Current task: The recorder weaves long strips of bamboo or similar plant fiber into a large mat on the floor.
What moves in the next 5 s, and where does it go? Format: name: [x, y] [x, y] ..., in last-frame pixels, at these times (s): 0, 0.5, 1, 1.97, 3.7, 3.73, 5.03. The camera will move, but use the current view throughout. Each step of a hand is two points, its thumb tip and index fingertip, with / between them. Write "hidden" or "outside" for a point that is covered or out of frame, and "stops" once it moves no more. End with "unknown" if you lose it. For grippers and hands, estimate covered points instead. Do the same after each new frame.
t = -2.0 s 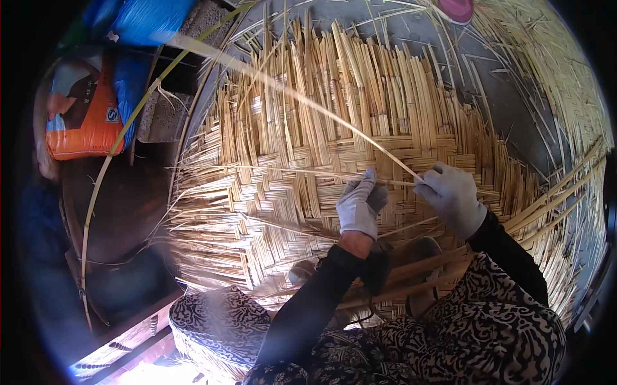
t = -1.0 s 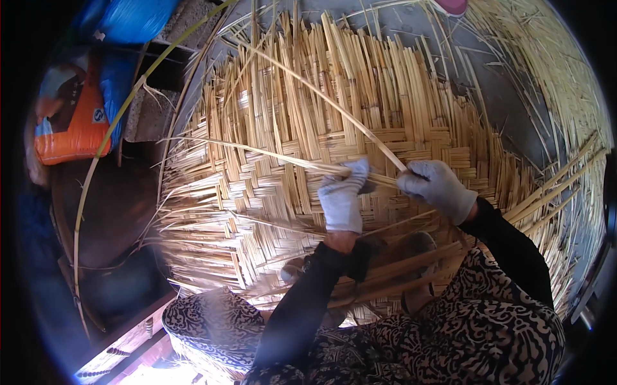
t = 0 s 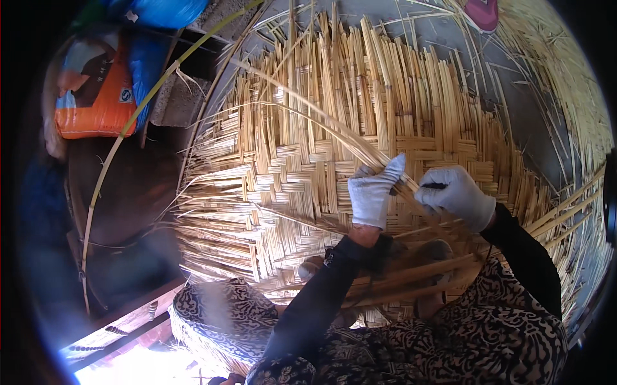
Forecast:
bunch of long pale reed strips: [362, 147] [365, 142] [370, 144] [404, 131] [446, 79] [441, 83] [380, 85]
left hand: [399, 161]/[396, 169] [405, 168]/[401, 163] [388, 142]/[385, 156] [389, 142]/[387, 147] [320, 107]/[313, 101] [322, 108]/[314, 100] [284, 74]/[317, 81]
right hand: [420, 195]/[420, 193] [424, 202]/[434, 199] [406, 188]/[413, 182] [411, 155]/[407, 147] [445, 80]/[436, 82] [439, 85]/[430, 89] [385, 91]/[378, 88]

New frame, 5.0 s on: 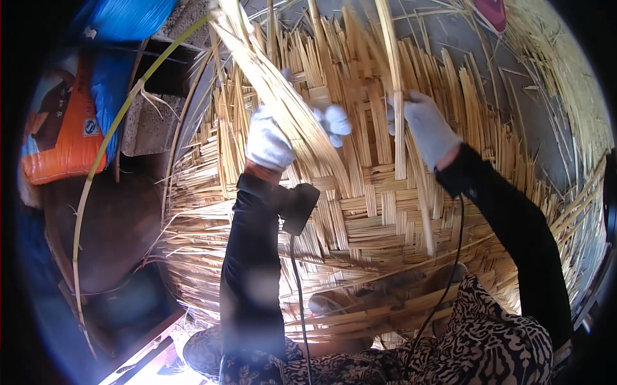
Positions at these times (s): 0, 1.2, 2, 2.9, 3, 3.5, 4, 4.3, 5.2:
bunch of long pale reed strips: [390, 96] [337, 137] [353, 130] [352, 122] [351, 120] [352, 124] [350, 125] stops
left hand: [276, 90]/[319, 97] [284, 135]/[277, 121] [288, 137]/[284, 138] [290, 136]/[287, 134] [290, 135]/[287, 133] [288, 126]/[283, 126] [281, 116]/[274, 116] [280, 127]/[275, 122] [262, 130]/[266, 126]
right hand: [397, 104]/[388, 100] [413, 137]/[415, 131] [429, 119]/[430, 115] [422, 107]/[418, 100] [419, 105]/[420, 99] [416, 111]/[419, 107] [404, 124]/[412, 121] [400, 116]/[408, 115] [404, 116]/[410, 115]

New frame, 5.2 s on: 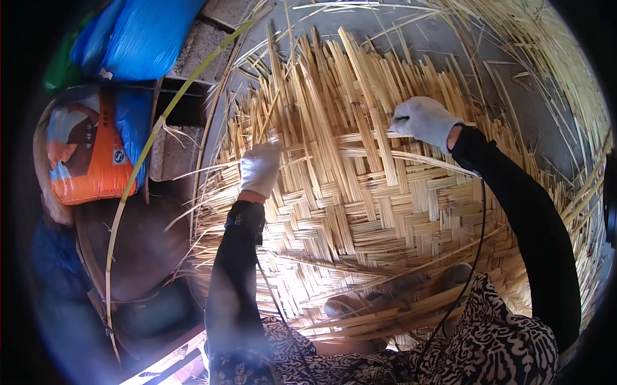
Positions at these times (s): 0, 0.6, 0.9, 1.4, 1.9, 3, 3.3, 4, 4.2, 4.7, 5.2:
bunch of long pale reed strips: [345, 142] [346, 141] [347, 140] [348, 143] [351, 151] [353, 150] [352, 149] [347, 172] [360, 171] stops
left hand: [273, 153]/[277, 149] [276, 152]/[279, 149] [285, 145]/[288, 141] [295, 140]/[288, 142] [299, 162]/[289, 156] [300, 157]/[290, 157] [300, 155]/[292, 158] [397, 175]/[390, 147] [437, 162]/[428, 157] [409, 128]/[405, 149] [419, 129]/[411, 151]
right hand: [395, 126]/[402, 124] [398, 126]/[403, 124] [400, 125]/[405, 124] [403, 121]/[409, 119] [404, 150]/[408, 150] [408, 156]/[419, 148] [411, 155]/[422, 150] [455, 159]/[460, 150] [454, 149]/[453, 137] [439, 108]/[439, 116] [431, 130]/[441, 129]

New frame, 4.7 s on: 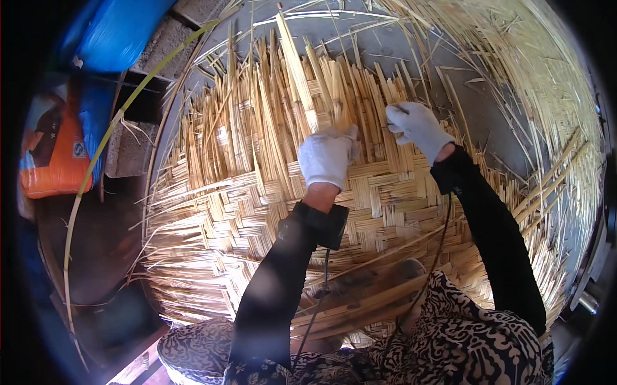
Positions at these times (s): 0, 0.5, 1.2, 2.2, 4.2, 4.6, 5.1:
bunch of long pale reed strips: [294, 170] [294, 170] [294, 170] [353, 159] hidden [305, 166] [305, 166]
left hand: [354, 126]/[349, 147] [363, 126]/[355, 148] [368, 149]/[368, 146] [430, 167]/[427, 149] [131, 267]/[130, 264] [310, 199]/[310, 191] [372, 170]/[374, 160]
right hand: [387, 107]/[386, 116] [378, 129]/[388, 128] [428, 125]/[432, 109] [433, 146]/[438, 147] [412, 158]/[406, 144] [418, 138]/[427, 133] [450, 127]/[453, 125]

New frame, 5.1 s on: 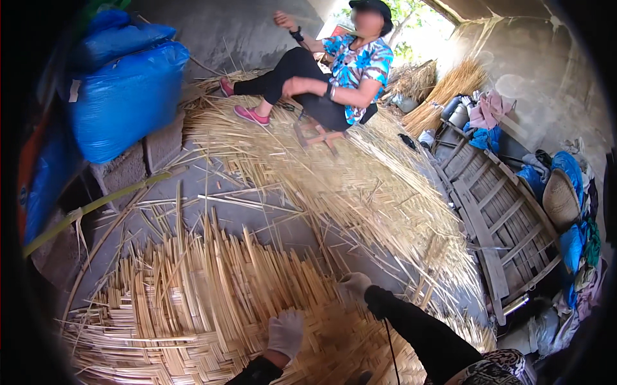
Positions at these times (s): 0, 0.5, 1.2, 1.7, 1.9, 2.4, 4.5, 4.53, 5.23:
bunch of long pale reed strips: [241, 332] [241, 332] [241, 332] [241, 332] [241, 332] [241, 332] [213, 334] stops
left hand: [297, 325]/[297, 318] [292, 311]/[288, 311] [292, 310]/[287, 307] [293, 309]/[287, 308] [301, 310]/[292, 310] [295, 301]/[293, 302] [184, 330]/[190, 328] stops
right hand: [339, 284]/[340, 282] [340, 280]/[339, 279] [351, 286]/[351, 286] [342, 289]/[341, 278] [347, 295]/[344, 290] [350, 292]/[350, 288] [269, 342]/[271, 342] [269, 341]/[270, 341] [240, 299]/[240, 301]

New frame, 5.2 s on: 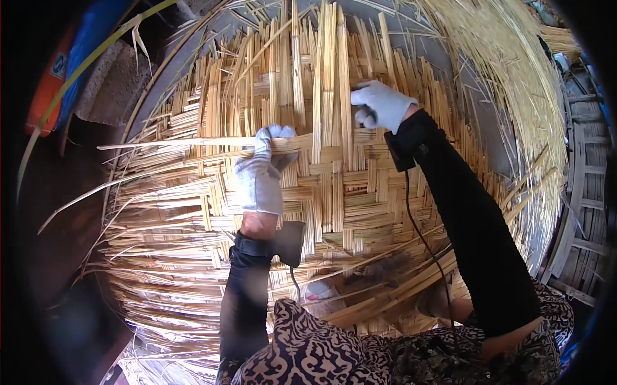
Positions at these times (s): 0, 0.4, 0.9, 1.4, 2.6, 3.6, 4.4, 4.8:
bunch of long pale reed strips: [301, 141] [299, 139] [280, 140] [235, 146] [329, 94] [320, 93] [236, 137] [235, 139]
left hand: [259, 133]/[273, 131] [261, 132]/[271, 129] [223, 136]/[218, 129] [169, 145]/[178, 139] [218, 83]/[237, 102] [274, 114]/[266, 118] [153, 143]/[142, 127] [187, 131]/[184, 122]
right hand: [350, 100]/[348, 103] [347, 103]/[356, 104] [336, 112]/[345, 99] [262, 147]/[260, 129] [307, 117]/[303, 111] [299, 106]/[295, 110] [278, 129]/[272, 124] [279, 132]/[278, 131]

